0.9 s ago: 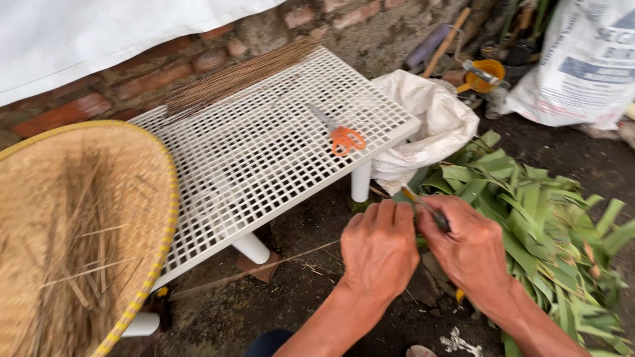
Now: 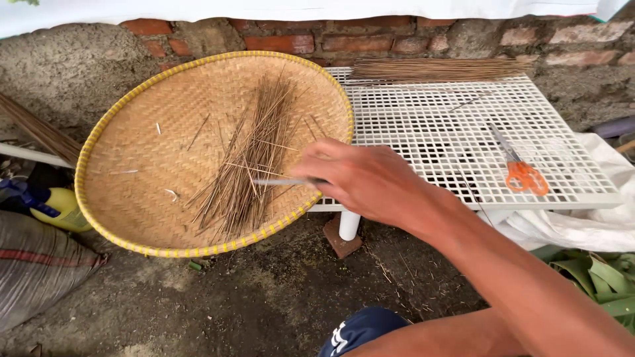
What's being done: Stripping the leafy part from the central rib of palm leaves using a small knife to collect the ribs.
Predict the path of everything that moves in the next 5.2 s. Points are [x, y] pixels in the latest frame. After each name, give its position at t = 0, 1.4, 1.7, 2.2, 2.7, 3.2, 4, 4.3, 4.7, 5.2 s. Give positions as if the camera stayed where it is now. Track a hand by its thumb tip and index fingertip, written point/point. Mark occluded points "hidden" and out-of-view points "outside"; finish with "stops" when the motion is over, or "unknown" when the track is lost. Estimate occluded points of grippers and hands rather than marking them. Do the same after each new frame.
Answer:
small knife with black handle: [303, 181] outside outside outside outside outside outside outside outside outside
thin palm leaf rib: hidden [546, 254] [547, 252] [542, 249] [555, 247] [554, 247] [563, 246] [561, 246] [564, 248] [552, 247]
left hand: [550, 320]/[546, 319] outside/[629, 322] outside/[630, 324] [632, 314]/[624, 319] outside outside outside outside outside outside
right hand: [322, 186]/[303, 182] outside [631, 336]/[623, 330] outside/[615, 326] outside/[623, 318] outside/[621, 331] outside/[630, 344] outside/[629, 345] outside outside/[631, 338]

